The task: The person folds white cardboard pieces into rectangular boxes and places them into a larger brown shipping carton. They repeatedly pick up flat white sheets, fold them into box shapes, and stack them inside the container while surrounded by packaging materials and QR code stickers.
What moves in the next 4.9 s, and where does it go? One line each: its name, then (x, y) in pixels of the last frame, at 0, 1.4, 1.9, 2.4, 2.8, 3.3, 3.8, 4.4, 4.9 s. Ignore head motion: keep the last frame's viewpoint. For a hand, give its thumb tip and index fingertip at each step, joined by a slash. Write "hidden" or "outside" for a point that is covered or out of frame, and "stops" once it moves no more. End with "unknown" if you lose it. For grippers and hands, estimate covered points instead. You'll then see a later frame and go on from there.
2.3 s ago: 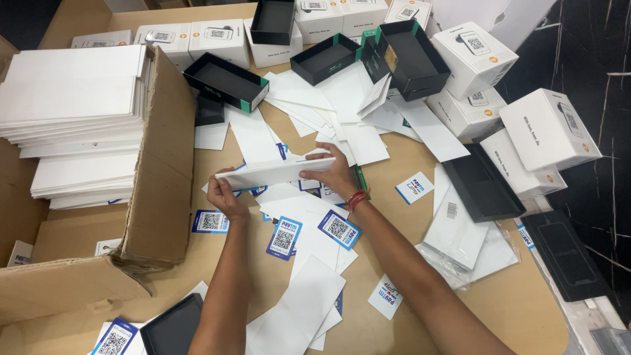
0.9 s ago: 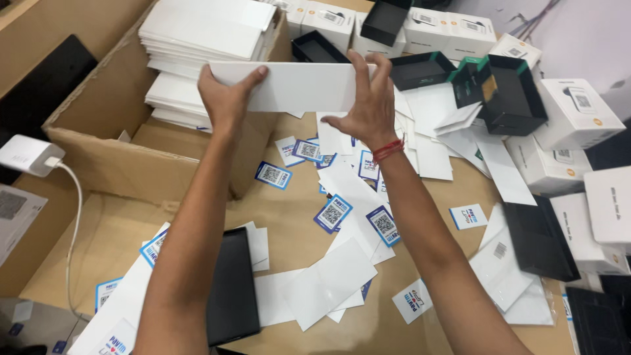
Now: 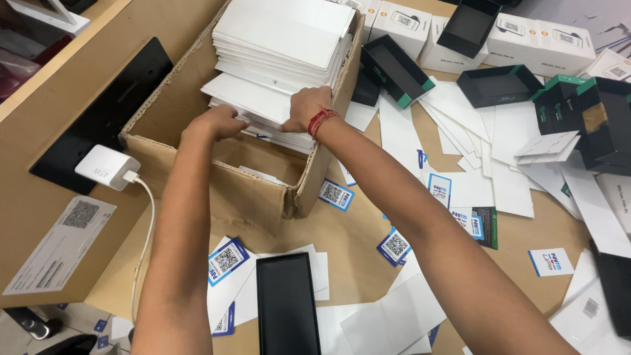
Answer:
stack of white sheets: (253, 100) (266, 118) stops
stack of white sheets: hidden hidden hidden hidden hidden (461, 146) (435, 177) (419, 171) (423, 175)
black tray with white label: (396, 70) (396, 70) (396, 70) (396, 70) (396, 70) (396, 84) (398, 96) stops
black tray with green corners: (498, 86) (498, 86) (498, 86) (498, 86) (498, 86) (455, 102) (470, 133) stops
left hand: (248, 125)/(237, 121) (284, 101)/(262, 97) (424, 175)/(416, 148) (431, 180)/(417, 153) (435, 177)/(421, 150) (434, 171)/(416, 146) (418, 179)/(392, 141) (409, 171)/(388, 156) (412, 174)/(388, 143)
right hand: (278, 133)/(305, 120) (449, 171)/(463, 163) (471, 203)/(491, 196) (465, 157)/(502, 135) (459, 142)/(497, 120) (462, 168)/(457, 147) (479, 195)/(461, 178) (445, 186)/(446, 170) (446, 196)/(451, 189)

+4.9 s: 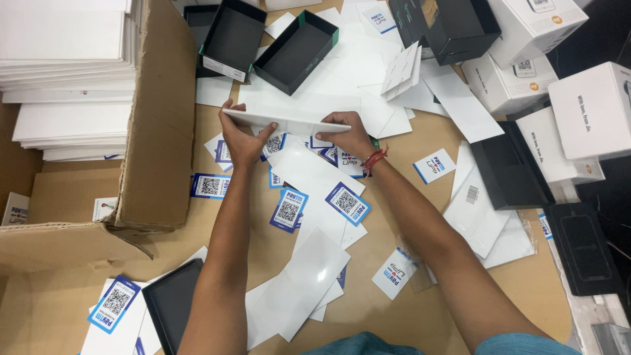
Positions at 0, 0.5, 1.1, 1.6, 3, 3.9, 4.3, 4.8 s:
stack of white sheets: (286, 123) (313, 111) (348, 110) (352, 118) (361, 133) (324, 159) (325, 148) (311, 145)
left hand: (276, 127)/(234, 103) (248, 133)/(209, 120) (317, 215)/(302, 150) (320, 219)/(315, 166) unknown
right hand: (317, 136)/(320, 127) (345, 129)/(365, 123) (377, 134)/(384, 127) (377, 140)/(382, 131) (368, 137)/(367, 130) (361, 170)/(366, 155) (353, 155)/(363, 146) (344, 159)/(359, 139)

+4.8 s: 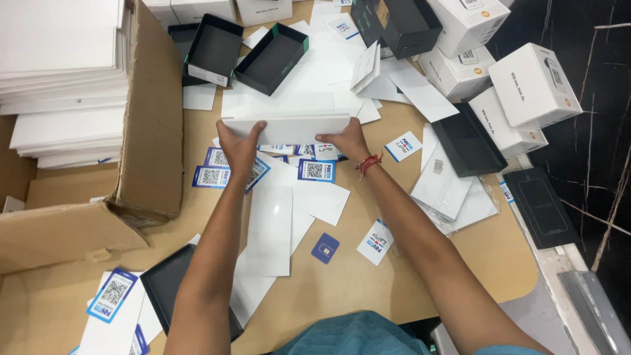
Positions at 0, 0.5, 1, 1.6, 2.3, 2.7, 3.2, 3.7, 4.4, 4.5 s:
stack of white sheets: (288, 129) (198, 106) (38, 81) (6, 120) (27, 109) (53, 117) (76, 118) stops
left hand: (265, 122)/(238, 120) (162, 86)/(130, 91) outside (36, 150)/(12, 152) (40, 136)/(13, 145) (39, 148)/(12, 149) (41, 69)/(35, 79) (270, 136)/(240, 116) (271, 153)/(241, 130) (270, 148)/(236, 124)
right hand: (318, 139)/(331, 123) (257, 136)/(250, 58) (121, 108)/(121, 52) (76, 136)/(87, 113) (83, 116)/(81, 93) (34, 79)/(57, 83) (229, 103)/(236, 100) (326, 113)/(335, 99) (320, 130)/(335, 108) (320, 129)/(335, 106)

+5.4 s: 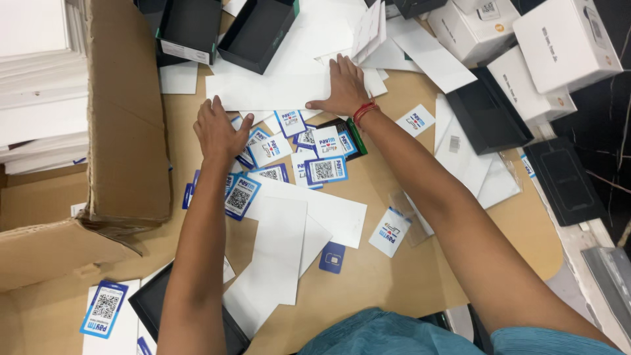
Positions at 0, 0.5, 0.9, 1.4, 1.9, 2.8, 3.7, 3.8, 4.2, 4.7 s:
stack of white sheets: (271, 93) (267, 74) (254, 97) (269, 109) (274, 116) (269, 103) (279, 115) (278, 116) (265, 97) (238, 88)
black tray with green corners: (257, 32) outside (253, 14) (253, 14) (253, 14) (253, 14) (254, 8) (257, 0) (279, 8) (272, 9)
left hand: (252, 118)/(215, 99) (257, 91)/(215, 65) (236, 100)/(208, 87) (241, 110)/(206, 90) (252, 120)/(230, 100) (246, 109)/(228, 100) (260, 120)/(240, 100) (256, 116)/(238, 102) (242, 104)/(207, 93) (238, 105)/(199, 88)
right hand: (309, 107)/(332, 63) (298, 102)/(304, 70) (300, 97)/(296, 75) (333, 120)/(324, 90) (311, 119)/(292, 94) (295, 70)/(295, 33) (252, 95)/(259, 82) (258, 92)/(263, 78) (300, 69)/(298, 56) (291, 110)/(291, 84)

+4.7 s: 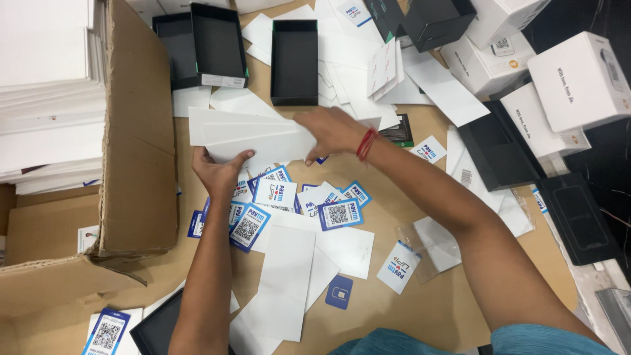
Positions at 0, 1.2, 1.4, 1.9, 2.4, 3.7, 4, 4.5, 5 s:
stack of white sheets: (254, 136) (266, 124) (272, 128) (275, 127) (222, 102) (5, 145) (9, 140) (47, 137) (67, 138)
left hand: (253, 150)/(216, 133) (243, 134)/(207, 129) (243, 137)/(208, 126) (255, 139)/(226, 132) (195, 128)/(162, 112) (7, 178)/outside (17, 172)/outside (32, 170)/(6, 166) (50, 165)/(21, 159)
right hand: (304, 156)/(306, 132) (305, 122)/(315, 111) (308, 120)/(320, 101) (304, 124)/(320, 115) (272, 142)/(280, 60) (65, 172)/(75, 135) (73, 171)/(76, 131) (91, 170)/(84, 134) (97, 99)/(116, 100)

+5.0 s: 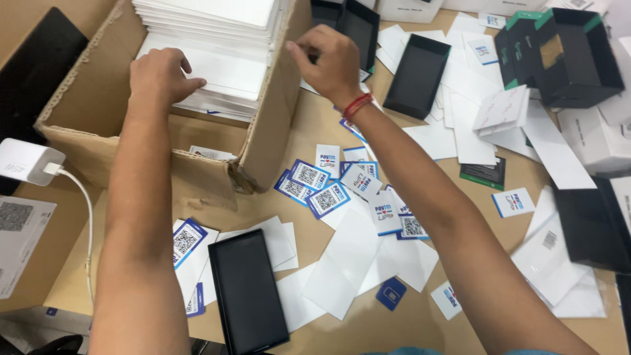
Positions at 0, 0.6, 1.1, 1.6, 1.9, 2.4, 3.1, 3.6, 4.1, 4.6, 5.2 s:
stack of white sheets: (212, 69) (198, 79) stops
stack of white sheets: hidden hidden hidden (452, 82) (455, 85) (456, 95) (502, 58) (423, 103) (417, 118) (402, 134) (399, 146)
black tray with green corners: (417, 76) (417, 76) (417, 76) (417, 76) (419, 69) (434, 61) (430, 64) stops
left hand: (202, 86)/(184, 73) (402, 110)/(388, 89) (416, 135)/(396, 111) (417, 135)/(394, 109) (417, 134)/(394, 110) (409, 123)/(387, 108) (392, 102)/(374, 92) (364, 102)/(355, 98) (365, 78)/(351, 76) (351, 89)/(341, 93) (362, 116)/(346, 116)
right hand: (289, 45)/(299, 51) (435, 146)/(461, 124) (440, 120)/(466, 96) (434, 107)/(458, 98) (439, 104)/(435, 102) (476, 82)/(480, 76) (559, 55)/(565, 46) (463, 131)/(462, 124) (462, 134)/(462, 123) (439, 150)/(430, 130) (406, 142)/(396, 133)

